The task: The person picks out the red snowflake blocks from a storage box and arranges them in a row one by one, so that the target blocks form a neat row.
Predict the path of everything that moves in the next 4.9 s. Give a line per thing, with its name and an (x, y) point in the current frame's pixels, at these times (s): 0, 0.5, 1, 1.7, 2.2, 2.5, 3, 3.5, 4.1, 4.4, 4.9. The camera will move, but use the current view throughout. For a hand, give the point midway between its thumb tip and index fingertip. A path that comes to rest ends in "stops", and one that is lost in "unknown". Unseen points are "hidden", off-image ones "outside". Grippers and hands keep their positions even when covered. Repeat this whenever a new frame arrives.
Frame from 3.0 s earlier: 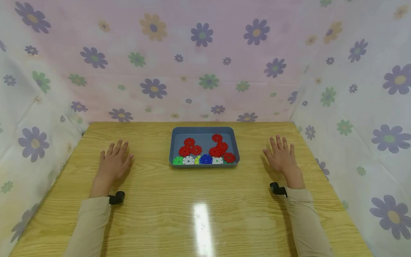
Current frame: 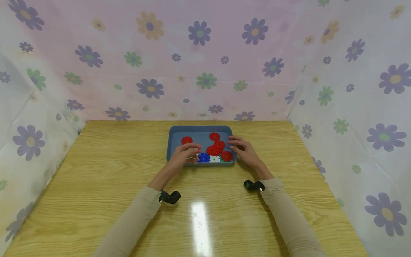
red snowflake block: (212, 151) (212, 151) (212, 151) (212, 151) (212, 150) (212, 148) (207, 146) (202, 146) (187, 173) (182, 178) (178, 176)
left hand: (203, 148) (207, 144) (210, 145) (215, 150) (215, 149) (214, 147) (212, 143) (205, 144) (191, 170) (185, 176) (181, 175)

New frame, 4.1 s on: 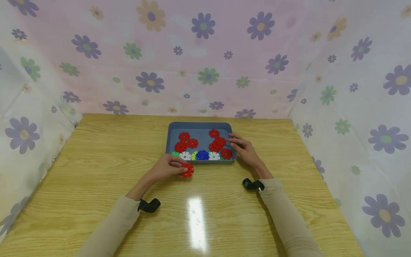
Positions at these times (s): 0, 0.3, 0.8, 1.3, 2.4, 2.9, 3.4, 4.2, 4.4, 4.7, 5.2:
red snowflake block: (187, 170) (181, 175) (177, 173) (174, 170) (152, 167) (145, 167) stops
left hand: (191, 168) (185, 173) (180, 172) (177, 168) (154, 164) (148, 163) (148, 163) (145, 160) (146, 157) (152, 150) (178, 144)

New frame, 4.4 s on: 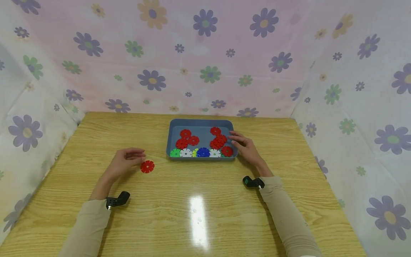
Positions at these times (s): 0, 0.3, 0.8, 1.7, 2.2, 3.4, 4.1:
red snowflake block: (181, 144) (181, 144) (181, 144) (184, 143) (186, 143) (189, 145) (184, 136)
left hand: (147, 156) (153, 148) (180, 143) (189, 142) (191, 144) (193, 143) (186, 135)

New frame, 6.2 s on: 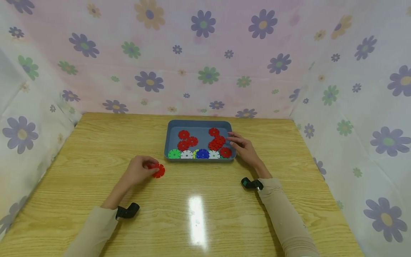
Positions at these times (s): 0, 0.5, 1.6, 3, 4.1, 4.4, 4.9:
left hand: (161, 168) (163, 164) (162, 165) (161, 162) (181, 143) (186, 141) (189, 142)

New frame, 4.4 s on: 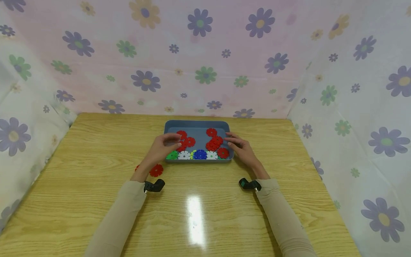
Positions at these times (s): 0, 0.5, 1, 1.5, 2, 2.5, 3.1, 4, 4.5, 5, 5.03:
red snowflake block: (182, 146) (182, 146) (181, 145) (181, 146) (181, 143) (181, 140) (181, 138) (174, 169) (173, 177) stops
left hand: (183, 142) (186, 143) (185, 143) (187, 145) (187, 142) (184, 137) (183, 136) (177, 167) (177, 179) stops

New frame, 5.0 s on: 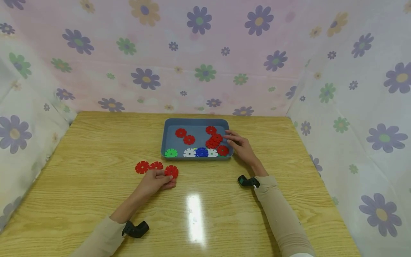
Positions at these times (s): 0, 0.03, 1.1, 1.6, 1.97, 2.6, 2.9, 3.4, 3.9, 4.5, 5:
left hand: (175, 178) (175, 178) (171, 173) (170, 172) (170, 172) (170, 172) (168, 170) (180, 156) (190, 134) (193, 138) (193, 139)

